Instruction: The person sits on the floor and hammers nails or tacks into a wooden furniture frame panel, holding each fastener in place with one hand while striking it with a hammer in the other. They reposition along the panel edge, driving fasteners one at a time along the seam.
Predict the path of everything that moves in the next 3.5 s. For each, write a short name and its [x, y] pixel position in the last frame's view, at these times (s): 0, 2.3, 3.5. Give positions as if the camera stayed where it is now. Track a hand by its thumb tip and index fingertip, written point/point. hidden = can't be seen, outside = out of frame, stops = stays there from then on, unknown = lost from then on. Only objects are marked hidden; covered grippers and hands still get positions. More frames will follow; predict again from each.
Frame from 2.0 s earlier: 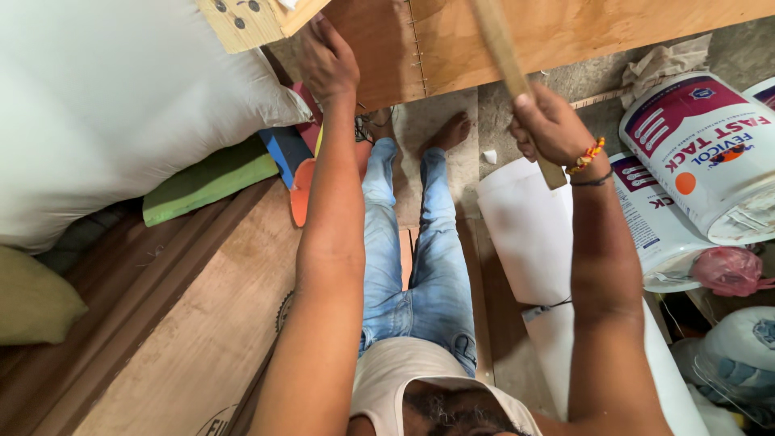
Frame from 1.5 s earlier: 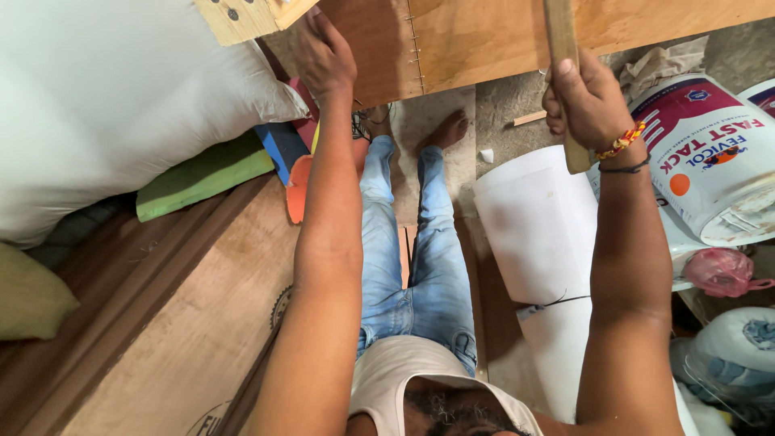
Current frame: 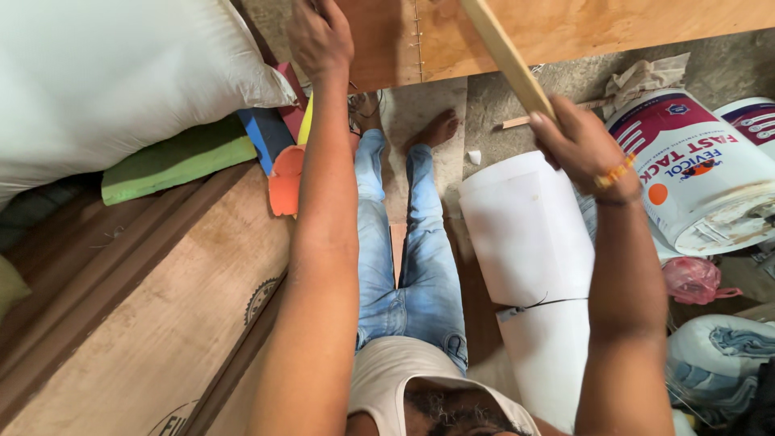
wooden-handled hammer: [509, 58] [506, 80] [506, 80]
left hand: outside outside [403, 139]/[413, 132]

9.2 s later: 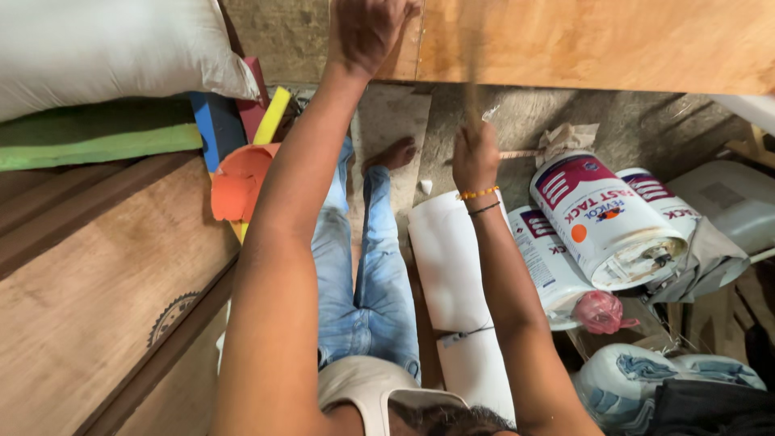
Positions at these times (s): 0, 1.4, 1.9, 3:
wooden-handled hammer: [472, 61] [479, 114] [471, 101] [445, 93]
right hand: [462, 124]/[478, 121] [443, 183]/[446, 184] [434, 175]/[438, 181] [413, 168]/[417, 170]

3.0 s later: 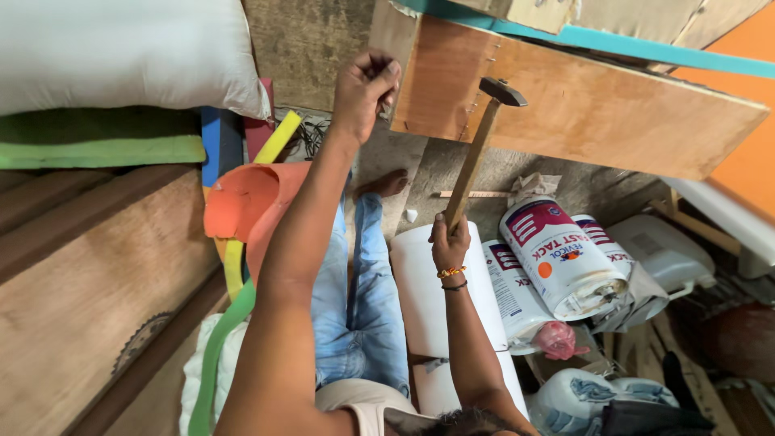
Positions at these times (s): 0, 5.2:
wooden-handled hammer: [475, 155] [493, 133]
left hand: [398, 66]/[394, 70] [425, 23]/[404, 18]
right hand: [439, 214]/[441, 216] [463, 185]/[474, 186]

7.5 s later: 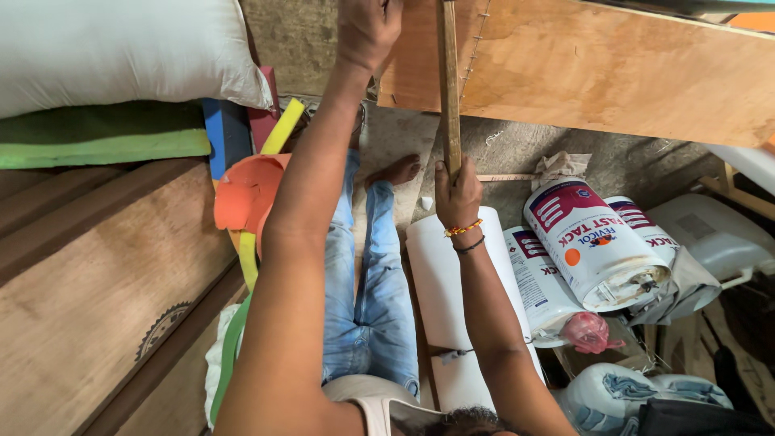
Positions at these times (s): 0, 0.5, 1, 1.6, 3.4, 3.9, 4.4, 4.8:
wooden-handled hammer: [449, 79] [442, 78] [472, 92] [442, 67] [472, 121] [466, 127] [471, 154] [467, 164]
right hand: [440, 165]/[453, 156] [439, 161]/[454, 160] [445, 166]/[458, 161] [435, 155]/[450, 155] [448, 196]/[454, 203] [441, 203]/[446, 204] [450, 220]/[456, 218] [446, 229]/[453, 223]

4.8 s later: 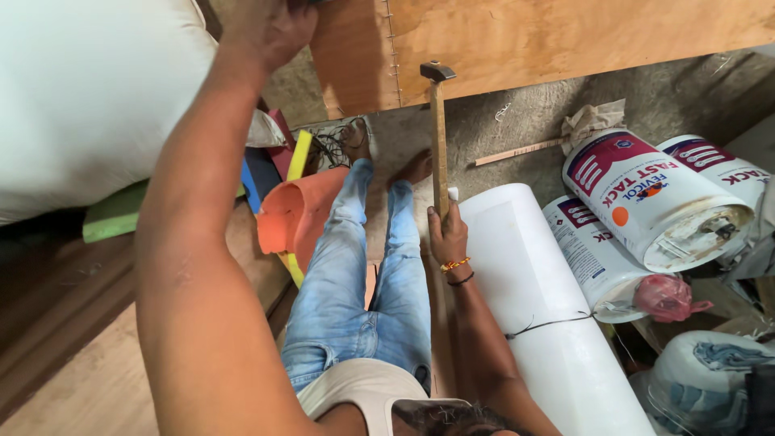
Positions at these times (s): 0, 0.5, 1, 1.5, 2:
wooden-handled hammer: [438, 145] [497, 20] outside outside outside
left hand: [308, 7]/[297, 7] [315, 6]/[308, 2] [308, 6]/outside [312, 6]/outside outside
right hand: [432, 210]/[440, 204] [454, 41]/[473, 54] outside/[476, 8] outside/[476, 1] outside

